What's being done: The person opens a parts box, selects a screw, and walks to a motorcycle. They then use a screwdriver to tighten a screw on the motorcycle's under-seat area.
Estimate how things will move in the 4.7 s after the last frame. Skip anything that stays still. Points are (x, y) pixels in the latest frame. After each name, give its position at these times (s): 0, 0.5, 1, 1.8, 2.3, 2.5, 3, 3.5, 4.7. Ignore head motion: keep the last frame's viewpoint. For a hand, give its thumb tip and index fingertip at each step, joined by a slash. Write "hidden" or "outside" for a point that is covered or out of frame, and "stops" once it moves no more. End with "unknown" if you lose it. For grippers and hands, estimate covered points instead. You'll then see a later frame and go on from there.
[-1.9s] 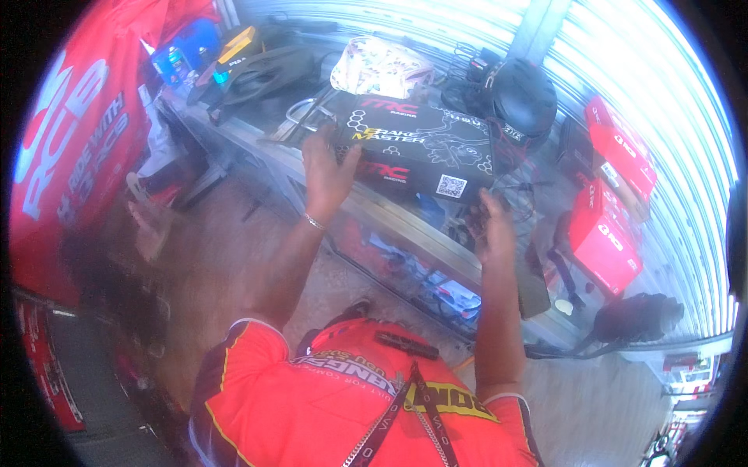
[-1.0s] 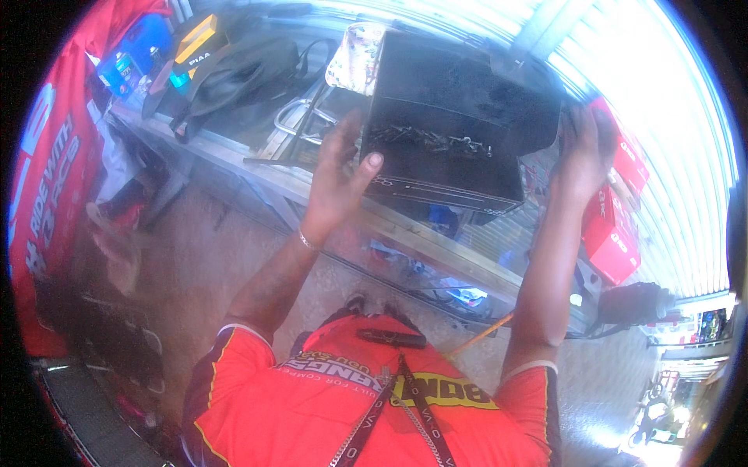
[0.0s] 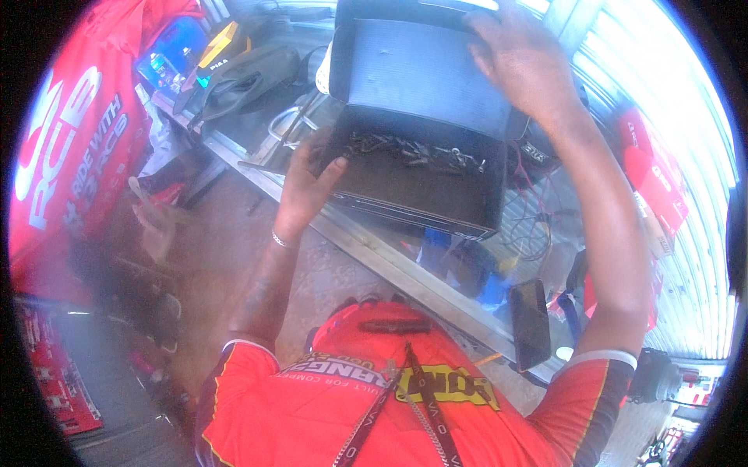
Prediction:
dark vape device: (395, 327) (395, 327) (395, 327) (380, 317) (377, 373) (368, 377) (364, 372) (355, 361) (361, 309)
right hand: (485, 40)/(480, 18) (452, 150)/(448, 149) (380, 285)/(384, 276) (322, 278)/(323, 259) (257, 275)/(239, 255) (232, 270)/(210, 247) (250, 274)/(216, 265) (248, 272)/(210, 266) (323, 314)/(334, 281)

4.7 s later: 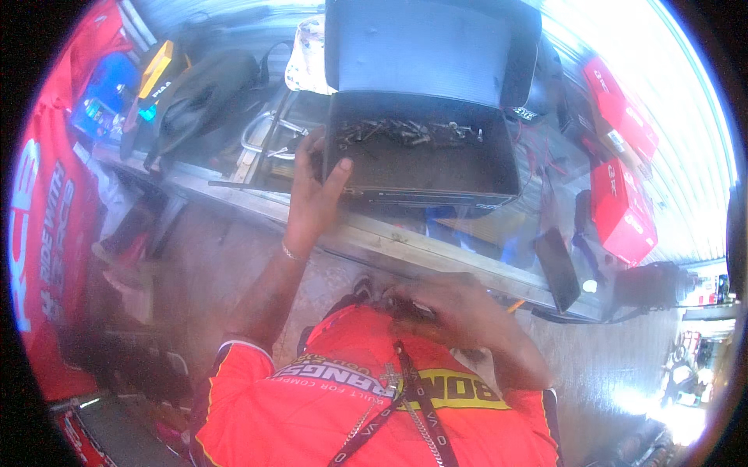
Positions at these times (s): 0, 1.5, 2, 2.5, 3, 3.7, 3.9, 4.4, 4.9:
black cardboard parts box: (423, 114) (411, 111) (409, 107) (409, 108) (409, 108) (411, 104) stops
dark vape device: (411, 311) (383, 313) stops
left hand: (347, 161)/(319, 133) (358, 176)/(324, 139) (362, 181)/(324, 140) (361, 181)/(321, 141) (362, 184)/(319, 139) stops
right hand: (399, 332)/(394, 294) (431, 136)/(427, 132) (437, 138)/(434, 129) (443, 123)/(443, 110) (441, 143)/(441, 127) (376, 143)/(370, 129) (388, 140)/(386, 130) (378, 139)/(374, 120) (356, 128)/(359, 114)

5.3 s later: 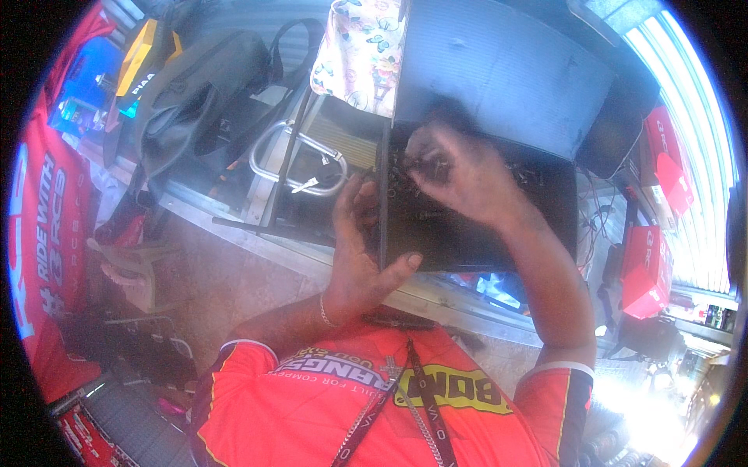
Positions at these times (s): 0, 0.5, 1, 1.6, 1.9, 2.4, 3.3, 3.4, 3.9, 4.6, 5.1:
black cardboard parts box: (489, 146) (480, 145) (483, 149) (490, 151) (498, 151) (498, 155) stops
small metal screw: (414, 163) (522, 87) (571, 81) (561, 79) (414, 215) (396, 264) (396, 264) (396, 264) (403, 262) stops
small metal fastener: hidden hidden hidden hidden hidden hidden hidden hidden (526, 207) (547, 228) (542, 222)
left hand: (419, 260)/(349, 177) (422, 262)/(342, 173) (421, 261)/(344, 171) (421, 256)/(347, 169) (415, 252)/(351, 173) (392, 266)/(388, 227) (391, 265)/(391, 256) (392, 265)/(391, 255) (402, 268)/(397, 260) (399, 262)/(397, 254) (399, 261)/(397, 253)
right hand: (418, 175)/(418, 148) (513, 93)/(519, 80) (562, 82)/(569, 74) (556, 79)/(559, 71) (440, 233)/(437, 208) (423, 300)/(416, 270) (539, 179)/(538, 176) (536, 174)/(537, 172) (529, 212)/(532, 199) (554, 230)/(552, 221) (540, 226)/(543, 223)

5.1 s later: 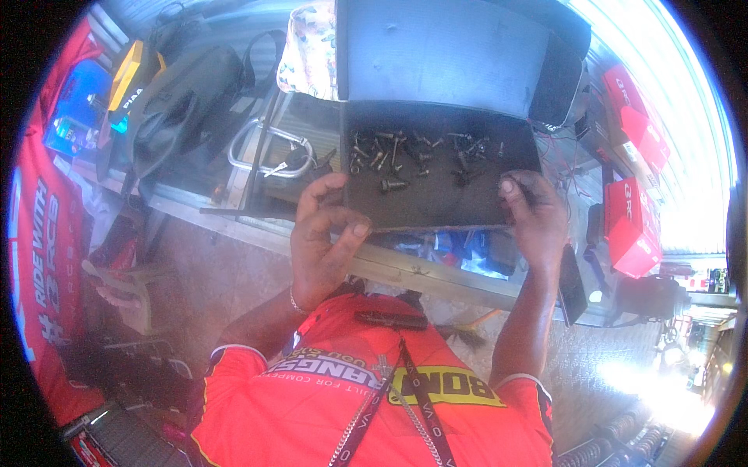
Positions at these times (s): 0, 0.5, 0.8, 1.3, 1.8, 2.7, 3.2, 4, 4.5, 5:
small metal fastener: (505, 180) (501, 188) (507, 185) (505, 186) (494, 166) (469, 128) (483, 157) (368, 230) (367, 231) (442, 200)
right hand: (503, 184)/(506, 182) (501, 195)/(508, 188) (507, 190)/(515, 189) (505, 196)/(516, 190) (496, 186)/(498, 166) (465, 139)/(468, 124) (489, 169)/(488, 141) (371, 249)/(370, 216) (374, 243)/(374, 218) (439, 212)/(443, 190)

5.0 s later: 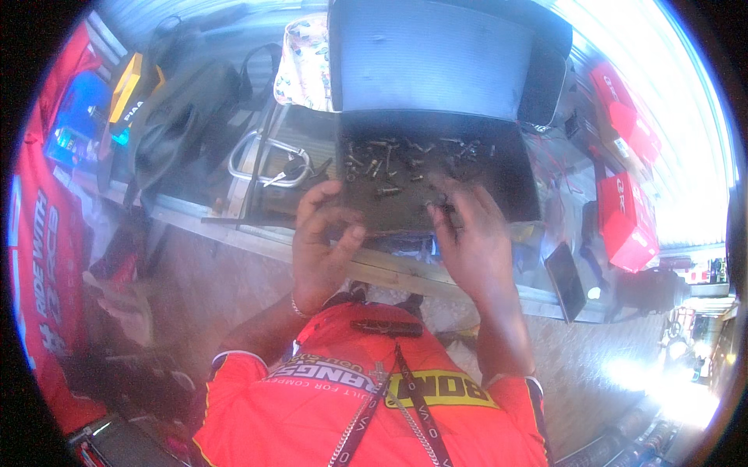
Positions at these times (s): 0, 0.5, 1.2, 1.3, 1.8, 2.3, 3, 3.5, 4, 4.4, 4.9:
black cardboard parts box: (435, 123) (432, 122) (424, 121) (424, 120) (422, 123) (425, 124) (424, 128) (451, 151) (475, 206) (475, 206) hidden
small metal screw: (362, 228) (366, 242) (365, 241) (365, 241) (369, 244) (350, 244) hidden hidden hidden hidden hidden
left hand: (361, 230)/(355, 220) (363, 246)/(360, 231) (367, 252)/(359, 236) (366, 252)/(360, 236) (366, 252)/(359, 236) (358, 245)/(351, 233) (362, 244)/(354, 227) (346, 233)/(326, 202) (332, 210)/(285, 189) (516, 340)/(519, 321) (531, 430)/(527, 429)
right hand: (433, 214)/(435, 193) (380, 261)/(377, 237) (402, 246)/(403, 232) (420, 236)/(424, 224) (488, 214)/(497, 202) (373, 268)/(356, 236) (461, 218)/(459, 193) (507, 281)/(500, 268) (449, 411)/(446, 401) (503, 431)/(508, 423) (534, 441)/(536, 439)

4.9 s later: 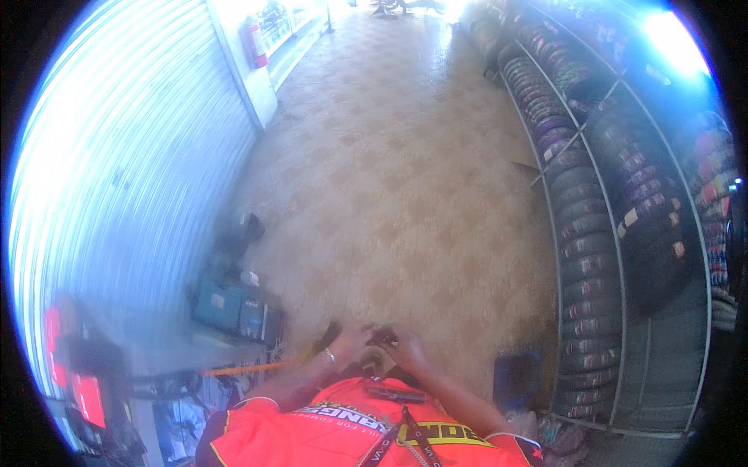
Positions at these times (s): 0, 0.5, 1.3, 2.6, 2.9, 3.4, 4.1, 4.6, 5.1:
left hand: (375, 330)/(380, 330) (412, 195)/(414, 198) (424, 105)/(424, 110) (408, 47)/(408, 49) (407, 33)/(408, 35) (400, 22)/(400, 24) (390, 11)/(390, 11) (383, 5)/(383, 7) (374, 2)/(374, 3)
right hand: (379, 342)/(383, 331) (420, 196)/(419, 185) (491, 174)/(494, 181) (454, 62)/(457, 66) (434, 28)/(435, 30) (441, 35)/(444, 38) (410, 2)/(411, 4) (415, 12)/(417, 13) outside

